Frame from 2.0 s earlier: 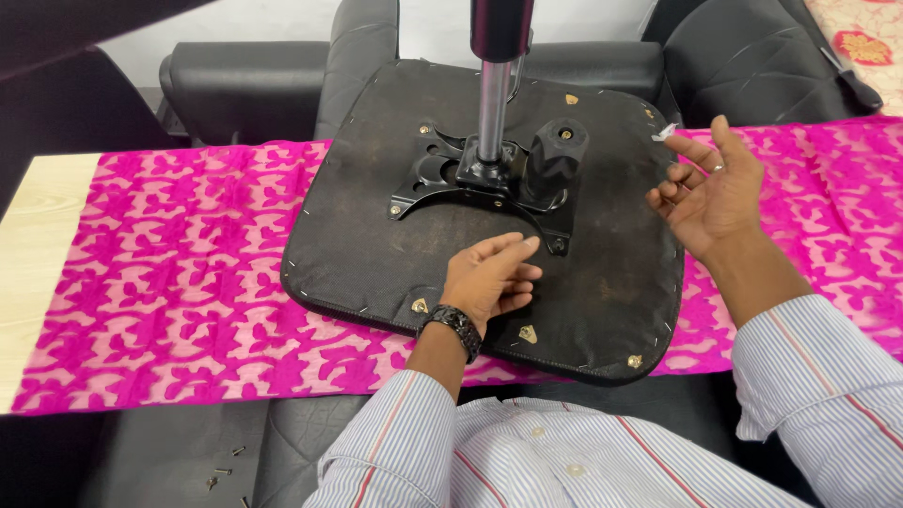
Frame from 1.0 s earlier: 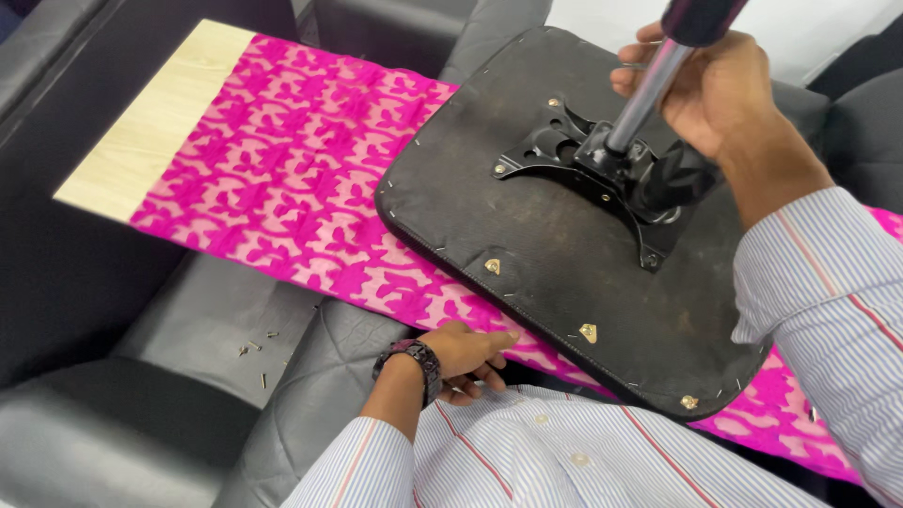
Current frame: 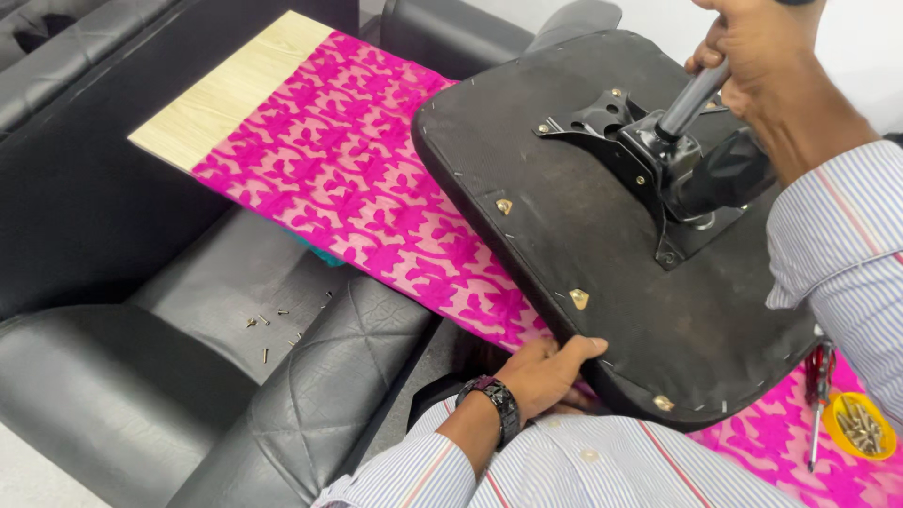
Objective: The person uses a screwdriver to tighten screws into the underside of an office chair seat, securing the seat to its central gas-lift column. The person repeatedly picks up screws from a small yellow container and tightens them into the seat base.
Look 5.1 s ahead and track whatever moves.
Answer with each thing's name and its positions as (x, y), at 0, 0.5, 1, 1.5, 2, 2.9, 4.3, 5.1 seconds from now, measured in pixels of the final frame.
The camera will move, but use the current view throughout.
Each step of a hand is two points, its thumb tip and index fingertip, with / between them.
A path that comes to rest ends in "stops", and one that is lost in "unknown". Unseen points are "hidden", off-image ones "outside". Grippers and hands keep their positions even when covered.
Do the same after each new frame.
black office chair seat with gas-lift column: (621, 209) (615, 177) (593, 181) (610, 190) (614, 211) (613, 222) (605, 215) (609, 211)
red and black screwdriver: (820, 395) (820, 395) (820, 395) (820, 395) (820, 395) hidden outside outside
left hand: (603, 341)/(596, 369) (485, 259)/(441, 271) (526, 249)/(463, 229) (503, 196)/(471, 195) (485, 190)/(471, 207) (493, 204)/(463, 219) (486, 223)/(439, 180) (706, 378)/(710, 282)
right hand: outside/(725, 6) outside outside outside (738, 15)/(810, 27) (731, 41)/(790, 59) outside outside

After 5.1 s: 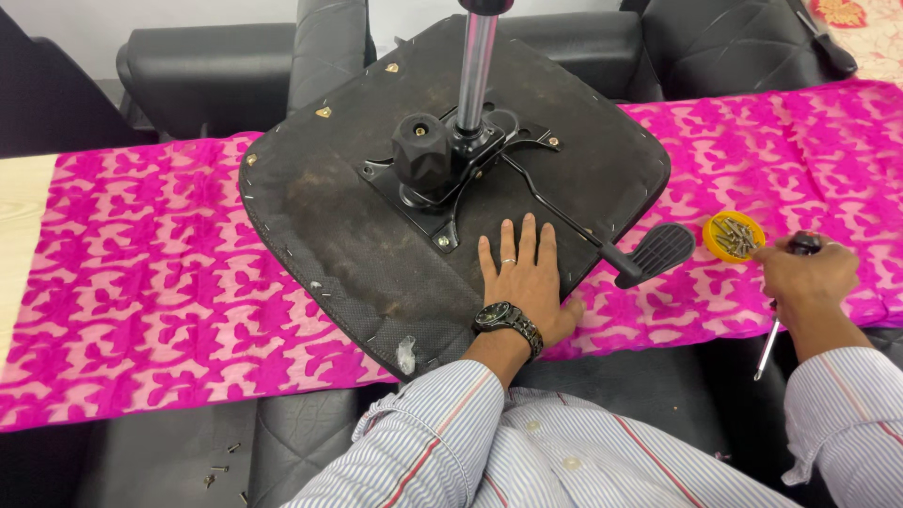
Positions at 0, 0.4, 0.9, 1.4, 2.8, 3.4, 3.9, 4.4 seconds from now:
red and black screwdriver: (785, 302) (768, 232) (743, 227) (739, 222) (785, 220) (533, 230) (443, 324) (394, 351)
small metal screw: hidden hidden hidden hidden (725, 183) (511, 221) (411, 284) (393, 297)
left hand: (578, 308)/(542, 226) (582, 310)/(548, 226) (579, 313)/(547, 227) (575, 313)/(547, 227) (577, 301)/(552, 237) (488, 223)/(504, 225) (403, 283)/(417, 267) (395, 301)/(404, 276)
right hand: (758, 249)/(781, 256) (727, 252)/(760, 242) (721, 250)/(753, 244) (722, 243)/(753, 236) (723, 181)/(739, 185) (511, 235)/(531, 226) (408, 306)/(416, 291) (377, 314)/(385, 302)

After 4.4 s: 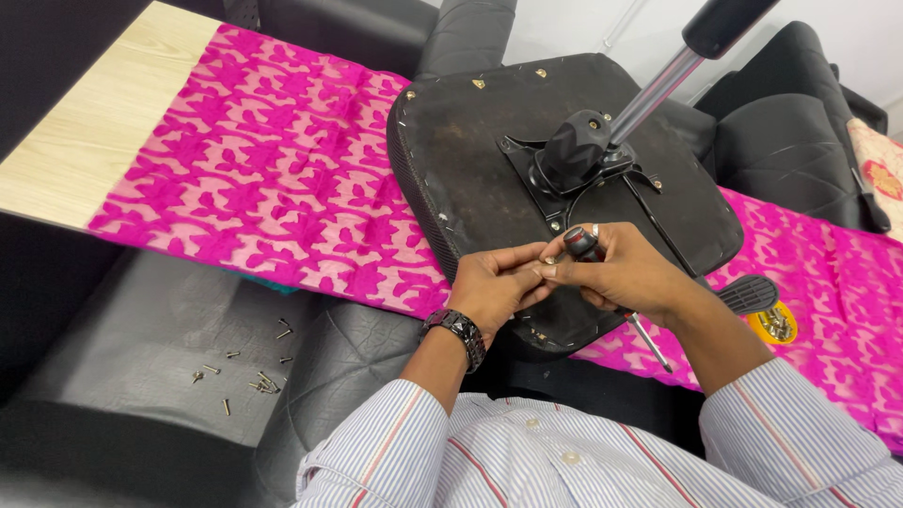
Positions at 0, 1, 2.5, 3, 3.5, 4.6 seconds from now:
red and black screwdriver: (618, 294) (586, 328) (553, 296) (549, 287) (552, 286) (567, 284)
small metal screw: (547, 262) (527, 272) (529, 276) (521, 272) (526, 276) (546, 325)
left hand: (542, 267)/(547, 250) (534, 276)/(531, 265) (526, 278)/(523, 268) (526, 277)/(523, 264) (528, 275)/(527, 264) (549, 329)/(545, 323)
right hand: (547, 269)/(546, 263) (575, 299)/(568, 255) (533, 244)/(535, 235) (539, 228)/(536, 227) (539, 230)/(538, 225) (539, 239)/(540, 220)

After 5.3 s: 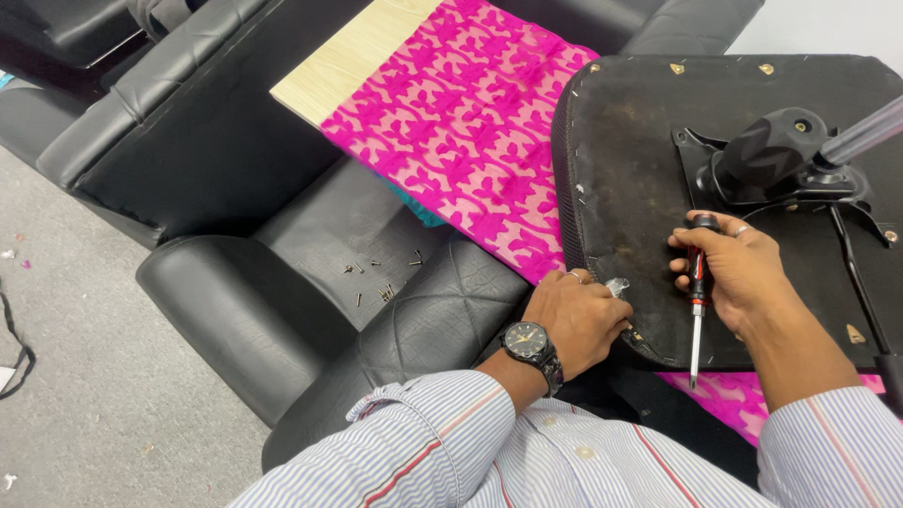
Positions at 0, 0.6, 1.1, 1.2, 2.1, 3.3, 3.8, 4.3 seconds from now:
red and black screwdriver: (698, 295) (699, 300) (734, 323) (752, 328) (672, 334) (686, 317) (686, 305) (756, 320)
small metal screw: hidden hidden hidden hidden (620, 316) hidden hidden (631, 342)
left hand: (624, 325)/(620, 324) (610, 311)/(611, 296) (644, 286)/(648, 268) (651, 310)/(663, 294) (625, 325)/(629, 303) (629, 344)/(640, 335) (646, 347)/(640, 337) (636, 349)/(640, 331)
right hand: (682, 231)/(688, 217) (680, 233)/(684, 221) (747, 287)/(789, 253) (768, 291)/(814, 262) (642, 346)/(656, 300) (657, 333)/(657, 310) (658, 325)/(664, 308) (758, 287)/(804, 231)

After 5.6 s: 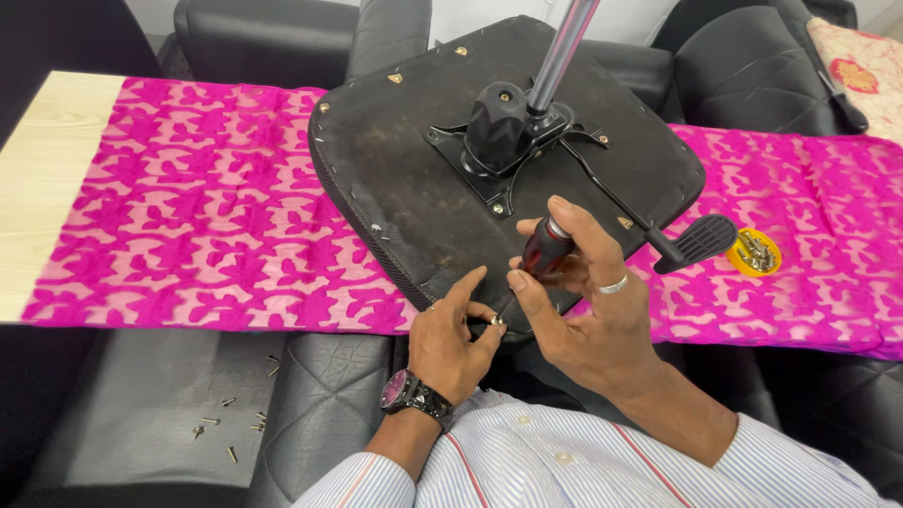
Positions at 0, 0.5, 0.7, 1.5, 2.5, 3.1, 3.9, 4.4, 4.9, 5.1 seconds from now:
red and black screwdriver: (532, 270) (536, 261) (538, 258) (552, 260) (536, 256) (541, 258) (542, 261) (531, 262) stops
right hand: (517, 280)/(557, 205) (524, 278)/(557, 206) (532, 270)/(567, 201) (534, 270)/(591, 213) (521, 255)/(557, 200) (542, 262)/(576, 204) (552, 269)/(585, 209) (532, 272)/(558, 210) (524, 275)/(556, 214) (521, 271)/(560, 209)

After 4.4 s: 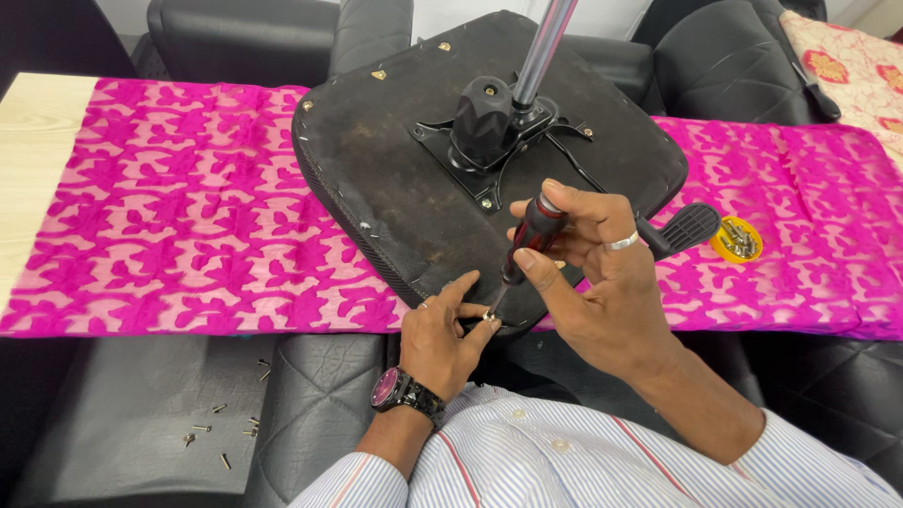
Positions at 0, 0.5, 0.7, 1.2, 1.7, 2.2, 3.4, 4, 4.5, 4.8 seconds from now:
right hand: (525, 262)/(550, 199) (517, 266)/(548, 204) (513, 262)/(552, 199) (522, 257)/(557, 201) (526, 256)/(553, 201) (524, 255)/(545, 194) (533, 245)/(553, 192) (539, 240)/(558, 190) (519, 255)/(538, 197) (520, 249)/(541, 193)

